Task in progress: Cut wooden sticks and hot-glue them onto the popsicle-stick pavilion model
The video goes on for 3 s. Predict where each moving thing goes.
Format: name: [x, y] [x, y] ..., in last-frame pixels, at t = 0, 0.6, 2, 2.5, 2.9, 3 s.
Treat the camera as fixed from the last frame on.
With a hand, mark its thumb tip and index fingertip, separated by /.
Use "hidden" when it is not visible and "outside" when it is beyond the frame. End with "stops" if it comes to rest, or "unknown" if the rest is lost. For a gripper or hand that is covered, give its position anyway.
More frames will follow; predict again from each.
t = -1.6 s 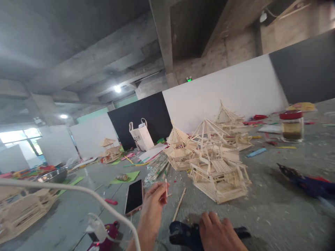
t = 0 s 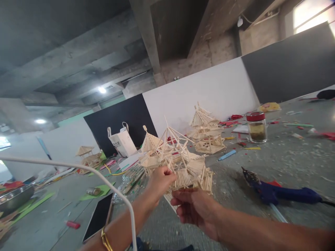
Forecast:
right hand: [176, 194]/[174, 195] [175, 188]/[171, 190] [173, 186]/[175, 192] stops

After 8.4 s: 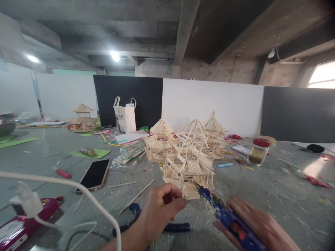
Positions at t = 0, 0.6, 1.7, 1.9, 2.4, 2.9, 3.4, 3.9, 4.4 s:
blue hot glue gun: [230, 220] [207, 206] [255, 222] [213, 212] [202, 210] [200, 208] [210, 230] [229, 218] [247, 205]
short wooden stick piece: [183, 193] [180, 187] [176, 163] [184, 162] [178, 162] [178, 161] [182, 157] [188, 165] [188, 165]
left hand: [187, 200]/[182, 205] [183, 199]/[179, 203] [183, 167]/[178, 175] [186, 164]/[183, 168] [181, 163]/[178, 168] [181, 164]/[178, 169] [185, 158]/[182, 166] [186, 162]/[184, 168] [185, 162]/[183, 167]
right hand: [225, 223]/[231, 228] [216, 201]/[210, 202] [264, 219]/[263, 219] [231, 216]/[226, 215] [223, 206]/[209, 201] [219, 208]/[207, 202] [227, 230]/[223, 226] unknown

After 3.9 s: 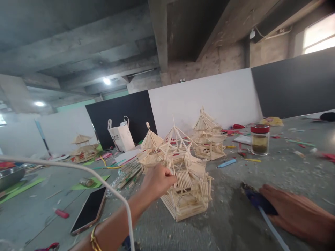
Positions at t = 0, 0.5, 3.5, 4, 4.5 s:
blue hot glue gun: [241, 227] [258, 206] stops

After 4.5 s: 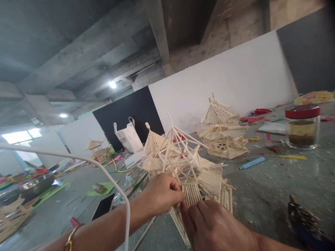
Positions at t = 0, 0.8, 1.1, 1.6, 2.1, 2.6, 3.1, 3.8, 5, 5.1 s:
left hand: [182, 196]/[179, 201] [180, 195]/[179, 200] [180, 195]/[180, 198] stops
right hand: [193, 219]/[183, 214] [193, 218]/[183, 214] [190, 218]/[184, 217] [191, 219]/[182, 214] [202, 226]/[187, 213] [209, 224]/[190, 210] [205, 229]/[188, 213] [198, 225]/[182, 208] stops

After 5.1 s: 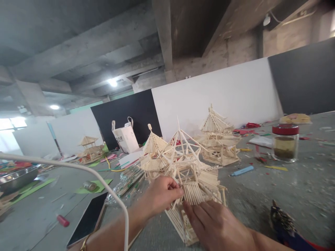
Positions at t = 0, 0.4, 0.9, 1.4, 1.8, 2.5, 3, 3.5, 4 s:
short wooden stick piece: [184, 194] [183, 194] [185, 193] [185, 192] [185, 192] [188, 193] [165, 204] stops
unfinished stick pavilion model: [191, 184] [191, 184] [191, 184] [191, 184] [191, 184] [191, 184] [192, 189] [177, 200] [179, 198]
left hand: [183, 191]/[179, 195] [183, 191]/[180, 195] [184, 190]/[181, 194] [184, 191]/[181, 195] [183, 190]/[181, 196] [186, 189]/[182, 194] [178, 216]/[176, 202] [150, 221]/[152, 205] [162, 231]/[166, 200]
right hand: [195, 219]/[183, 205] [196, 217]/[184, 205] [200, 215]/[186, 203] [200, 216]/[186, 199] [204, 217]/[188, 200] [204, 214]/[195, 200] [234, 216]/[222, 200] outside/[198, 243] outside/[200, 235]

